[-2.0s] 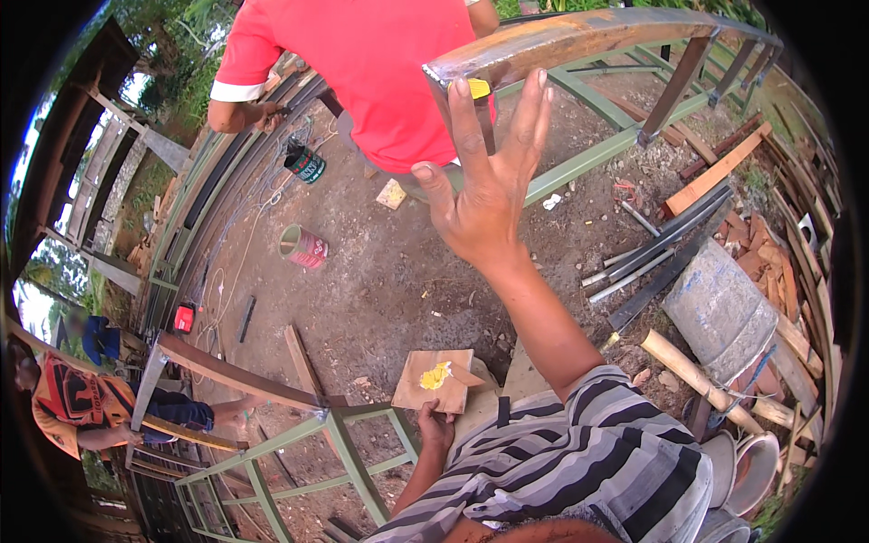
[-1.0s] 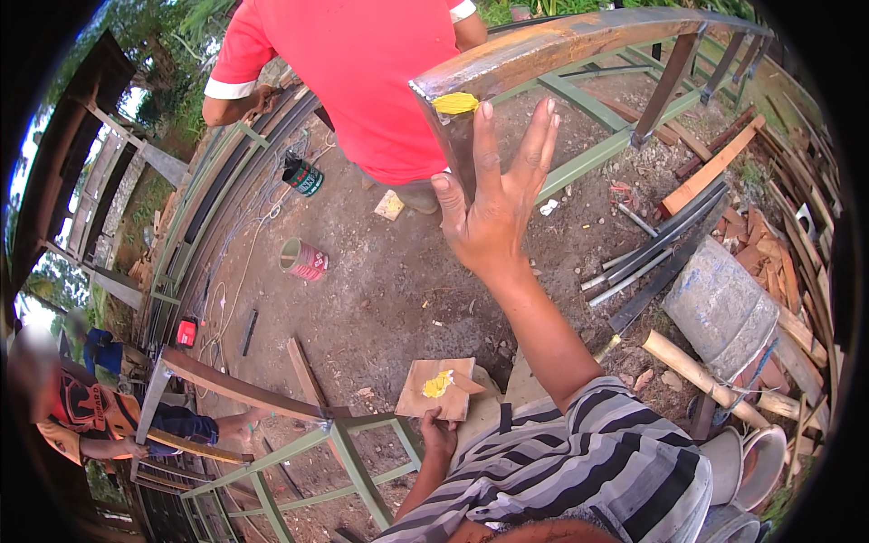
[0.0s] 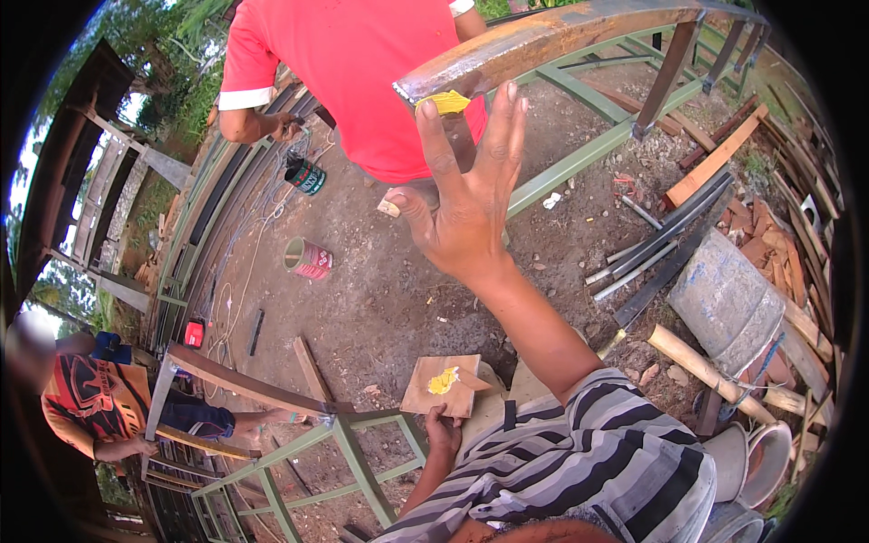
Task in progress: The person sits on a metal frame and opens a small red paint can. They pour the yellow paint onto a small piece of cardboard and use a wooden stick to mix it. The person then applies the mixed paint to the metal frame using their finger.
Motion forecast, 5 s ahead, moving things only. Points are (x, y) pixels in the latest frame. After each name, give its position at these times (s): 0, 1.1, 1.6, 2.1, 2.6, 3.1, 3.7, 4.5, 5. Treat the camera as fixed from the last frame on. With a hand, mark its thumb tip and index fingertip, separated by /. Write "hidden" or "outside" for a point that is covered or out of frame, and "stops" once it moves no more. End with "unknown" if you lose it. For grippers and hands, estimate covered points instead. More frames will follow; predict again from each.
square brown mixing board: (441, 386) (457, 362) (459, 360) (460, 360) (458, 361) (456, 361) (457, 360) (458, 360) (424, 337)
flat wooden mixing stick: (472, 380) (493, 356) (494, 356) (496, 356) (493, 356) (492, 357) (493, 356) (494, 354) (473, 327)
left hand: (441, 406)/(445, 396) (461, 380)/(465, 380) (462, 380)/(465, 378) (462, 381)/(466, 376) (461, 380)/(464, 376) (460, 380)/(463, 377) (461, 379)/(464, 376) (462, 379)/(465, 373) (441, 367)/(446, 364)
right hand: (388, 192)/(425, 103) (449, 160)/(414, 64) (424, 182)/(415, 63) (428, 206)/(417, 72) (445, 198)/(429, 59) (450, 211)/(435, 62) (437, 201)/(428, 57) unknown

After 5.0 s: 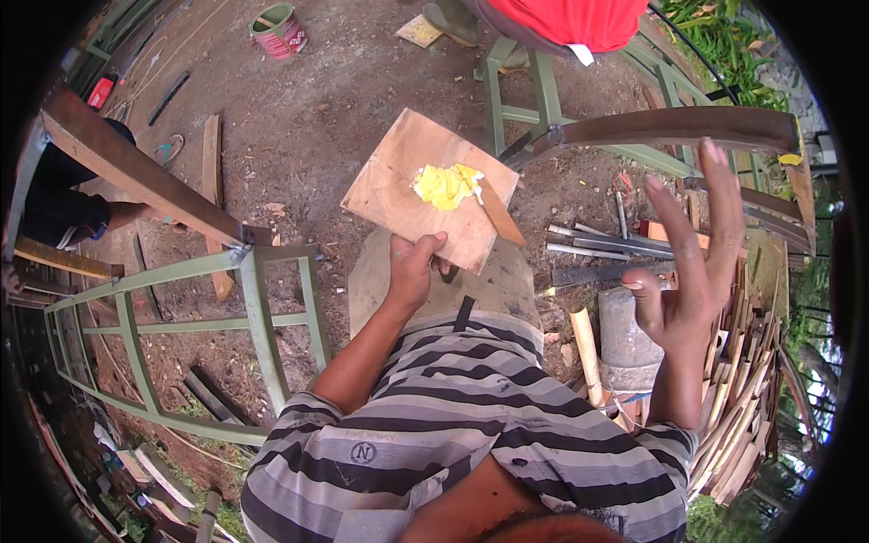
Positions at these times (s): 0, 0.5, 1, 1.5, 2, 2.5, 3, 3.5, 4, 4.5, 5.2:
square brown mixing board: (432, 189) (444, 179) (444, 194) (426, 229) (429, 229) (428, 229) (428, 228) (430, 228) (432, 239) (427, 237) (433, 229)
flat wooden mixing stick: (500, 214) (500, 217) (500, 220) (467, 252) (468, 251) (468, 252) (468, 250) (469, 249) (465, 259) (460, 259) (465, 247)
left hand: (436, 235)/(438, 233) (475, 247)/(476, 235) (448, 231)/(451, 237) (429, 251)/(430, 256) (430, 250)/(426, 254) (430, 251)/(430, 256) (430, 252)/(430, 253) (431, 252)/(430, 255) (423, 258)/(419, 257) (418, 252)/(414, 256) (425, 248)/(424, 253)
right hand: (614, 275)/(655, 177) (481, 279)/(496, 199) (748, 304)/(734, 156) (781, 207)/(813, 156) (774, 199)/(813, 154) (772, 200)/(813, 151) unknown

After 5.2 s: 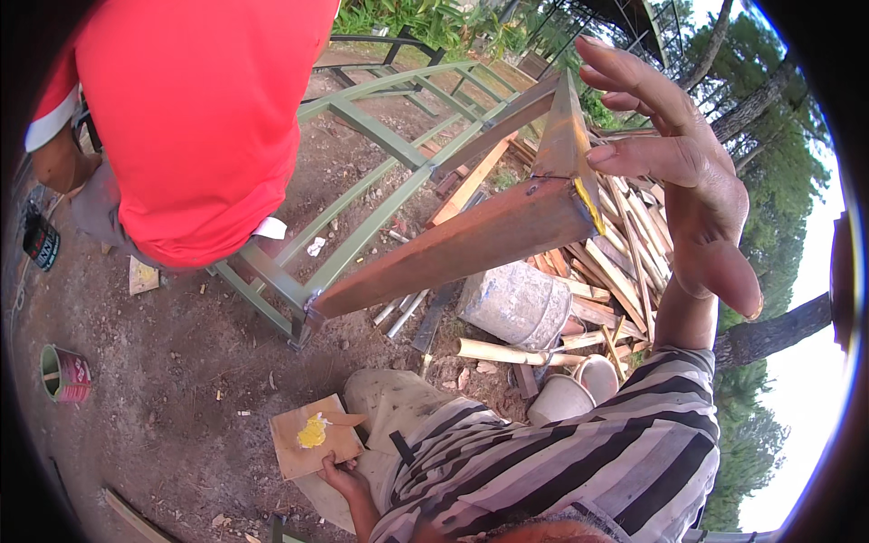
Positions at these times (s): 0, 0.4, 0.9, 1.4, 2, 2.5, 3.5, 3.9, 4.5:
square brown mixing board: (315, 436) (313, 432) (309, 426) (305, 437) (307, 444) (311, 469) (319, 450) (302, 450) (315, 460)
flat wooden mixing stick: (345, 419) (343, 415) (339, 405) (334, 411) (339, 422) (340, 445) (355, 428) (346, 422) hidden
left hand: (327, 452)/(331, 455) (327, 447)/(330, 447) (318, 433)/(327, 431) (317, 444)/(325, 443) (320, 458)/(324, 457) (329, 484)/(329, 481) (333, 460)/(347, 459) (331, 464)/(339, 464) (356, 481)/(349, 478)
right hand: (756, 349)/(607, 160) (745, 151)/(523, 26) (649, 87)/(509, 6) (660, 93)/outside (462, 345)/(500, 275) (384, 403)/(375, 370) (336, 339)/(335, 299) (351, 386)/(333, 356) (382, 475)/(354, 448)

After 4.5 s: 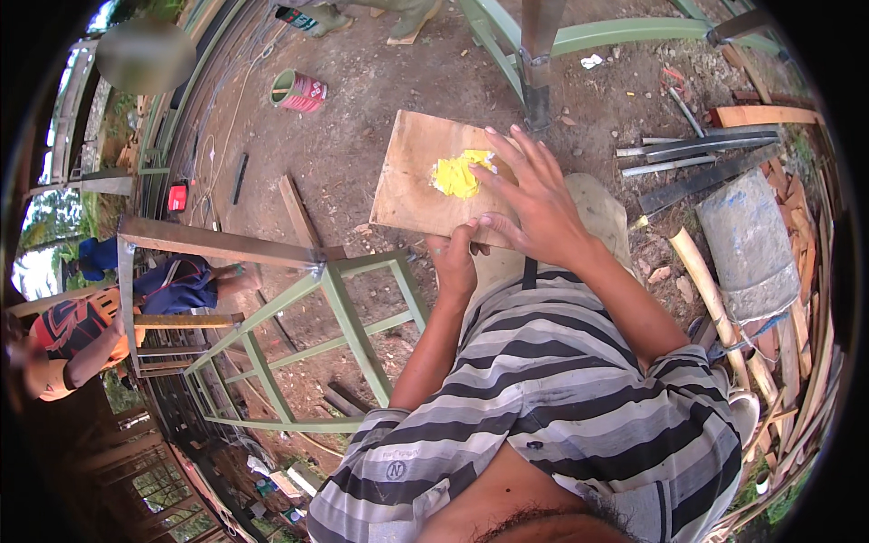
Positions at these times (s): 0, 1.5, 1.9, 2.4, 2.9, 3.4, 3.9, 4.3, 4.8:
square brown mixing board: (448, 176) (448, 224) (445, 226) (448, 223) (448, 224) (449, 221) (458, 200) (463, 189) (453, 196)
left hand: (467, 221)/(467, 218) (447, 243)/(451, 245) (446, 244)/(450, 247) (447, 244)/(452, 245) (448, 245)/(452, 245) (449, 243)/(452, 243) (466, 228)/(468, 226) (476, 222)/(485, 227) (472, 225)/(484, 242)
right hand: (484, 218)/(479, 172) (490, 92)/(535, 70) (480, 93)/(526, 69) (475, 99)/(523, 72) (492, 84)/(545, 65) (481, 92)/(537, 71) (500, 216)/(494, 180) (496, 229)/(494, 188) (485, 247)/(479, 204)

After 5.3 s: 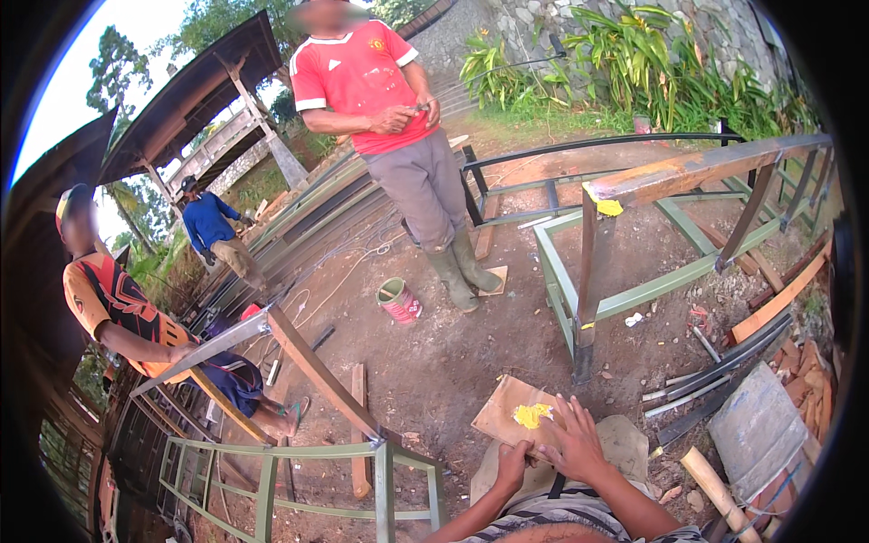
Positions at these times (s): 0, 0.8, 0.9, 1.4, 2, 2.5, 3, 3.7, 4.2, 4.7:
square brown mixing board: (520, 418) (491, 441) (492, 445) (494, 444) (499, 443) (503, 437) stops
flat wooden mixing stick: hidden (523, 449) (521, 452) (519, 453) (523, 455) (535, 440) (545, 439) (545, 434) stops
left hand: (530, 442)/(535, 453) (486, 457)/(490, 454) (484, 459)/(488, 455) (484, 455)/(491, 455) (490, 454)/(496, 455) (498, 452)/(502, 449) (514, 453)/(519, 457) stops
right hand: (540, 452)/(543, 423) (632, 379)/(627, 364) (628, 373)/(627, 358) (591, 341)/(602, 318) (588, 361)/(596, 332) (575, 392)/(586, 360) (575, 375)/(584, 342) (599, 353)/(587, 320) (600, 345)/(589, 314) (602, 345)/(590, 322)

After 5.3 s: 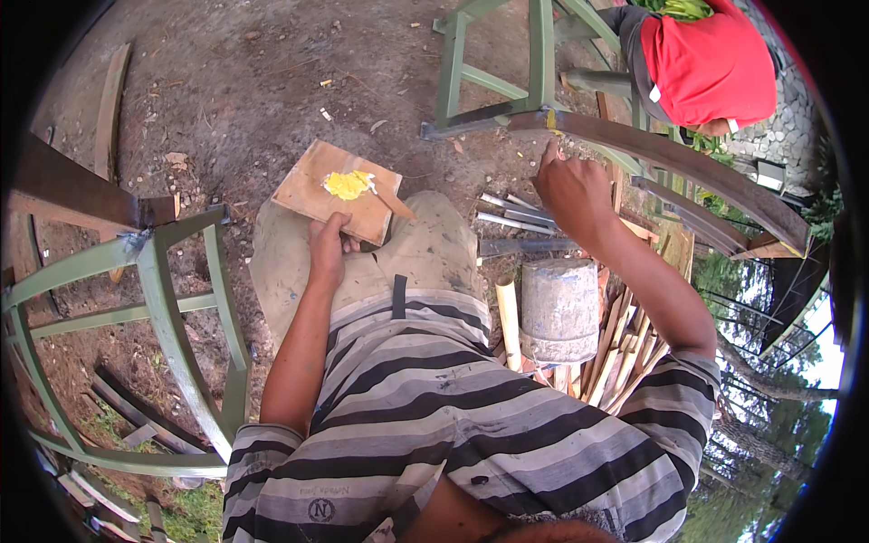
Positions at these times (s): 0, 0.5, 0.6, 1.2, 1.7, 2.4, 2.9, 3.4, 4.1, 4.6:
right hand: (558, 172)/(552, 132) (552, 146)/(549, 109) (551, 158)/(548, 121) (558, 172)/(549, 130) (564, 182)/(548, 135) (557, 157)/(552, 113) (552, 173)/(545, 133) (552, 168)/(546, 133) (377, 235)/(379, 187) (426, 218)/(437, 175)

